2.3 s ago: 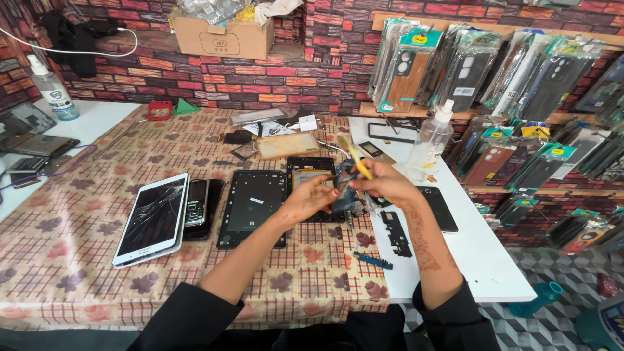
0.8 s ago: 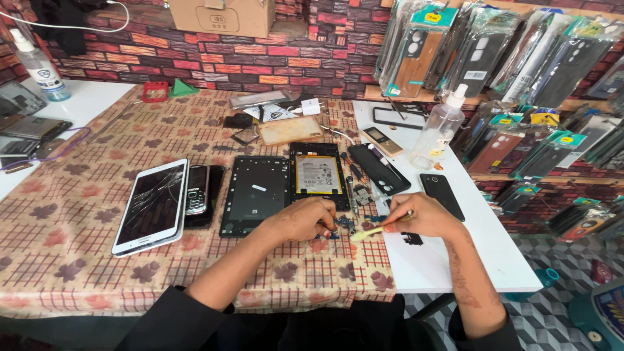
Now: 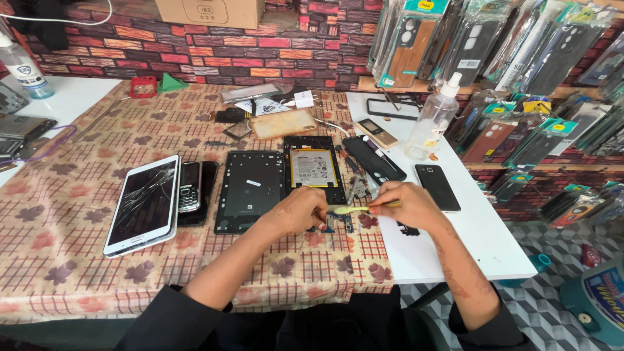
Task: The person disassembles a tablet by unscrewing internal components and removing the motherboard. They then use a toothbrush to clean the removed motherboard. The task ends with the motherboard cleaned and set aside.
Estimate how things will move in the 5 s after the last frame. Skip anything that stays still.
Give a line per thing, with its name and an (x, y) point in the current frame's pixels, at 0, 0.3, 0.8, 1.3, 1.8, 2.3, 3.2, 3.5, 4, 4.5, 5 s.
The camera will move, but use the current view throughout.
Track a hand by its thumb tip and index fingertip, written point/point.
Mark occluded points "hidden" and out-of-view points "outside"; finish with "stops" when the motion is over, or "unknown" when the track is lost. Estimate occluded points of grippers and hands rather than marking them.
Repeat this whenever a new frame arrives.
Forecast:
yellow toothbrush: (361, 209) (368, 208) (347, 206) (350, 208) (354, 207) (350, 207) (350, 213) (339, 217) (355, 212) (332, 213) (344, 214)
left hand: (324, 229)/(322, 219) (321, 230)/(318, 209) (321, 231)/(319, 205) (302, 232)/(309, 207) stops
right hand: (374, 214)/(371, 206) (376, 213)/(377, 208) (358, 213)/(356, 208) (362, 213)/(360, 207) (362, 211)/(360, 204) (359, 213)/(358, 205) (362, 217)/(359, 209) (349, 222)/(347, 213) (367, 215)/(363, 206) (342, 218)/(341, 211) (356, 219)/(354, 212)

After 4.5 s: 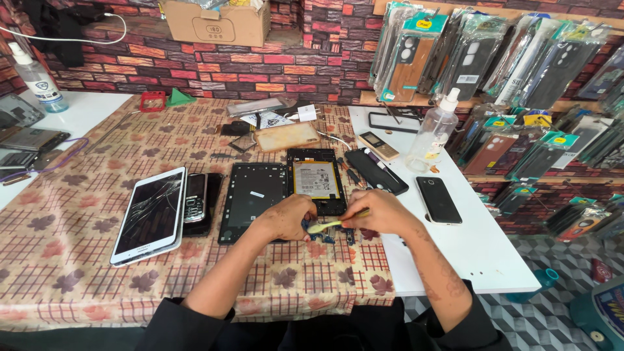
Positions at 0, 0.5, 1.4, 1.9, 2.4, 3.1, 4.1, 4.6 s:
yellow toothbrush: (334, 223) (346, 224) (326, 216) (329, 215) (318, 216) (321, 213) (321, 228) (321, 227)
left hand: (307, 241)/(311, 219) (308, 243)/(313, 219) (303, 244)/(298, 215) (294, 242)/(297, 216) (296, 244)/(296, 213) (290, 240)/(294, 217) (299, 222)/(293, 208) (298, 222)/(291, 209)
right hand: (344, 228)/(343, 222) (358, 229)/(356, 223) (336, 223)/(336, 217) (342, 222)/(338, 216) (326, 222)/(325, 216) (332, 219)/(329, 211) (332, 235)/(331, 228) (332, 232)/(331, 224)

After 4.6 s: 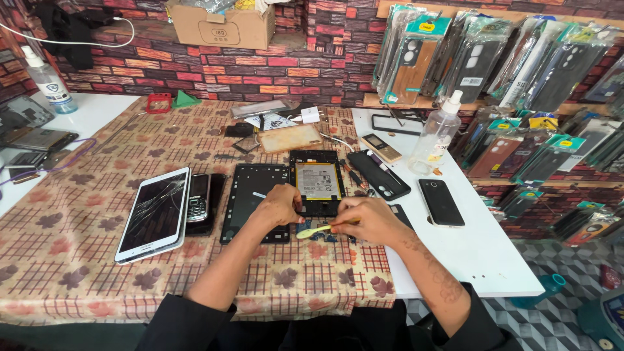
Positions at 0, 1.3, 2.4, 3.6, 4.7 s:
yellow toothbrush: (325, 228) (344, 219) (323, 216) (367, 212) (378, 207)
left hand: (302, 223)/(295, 210) (299, 230)/(300, 210) (299, 241)/(304, 209) (300, 241)/(311, 214) (318, 244)/(322, 222)
right hand: (335, 234)/(334, 226) (356, 221)/(352, 214) (333, 221)/(331, 215) (376, 217)/(378, 211) (385, 211)/(387, 205)

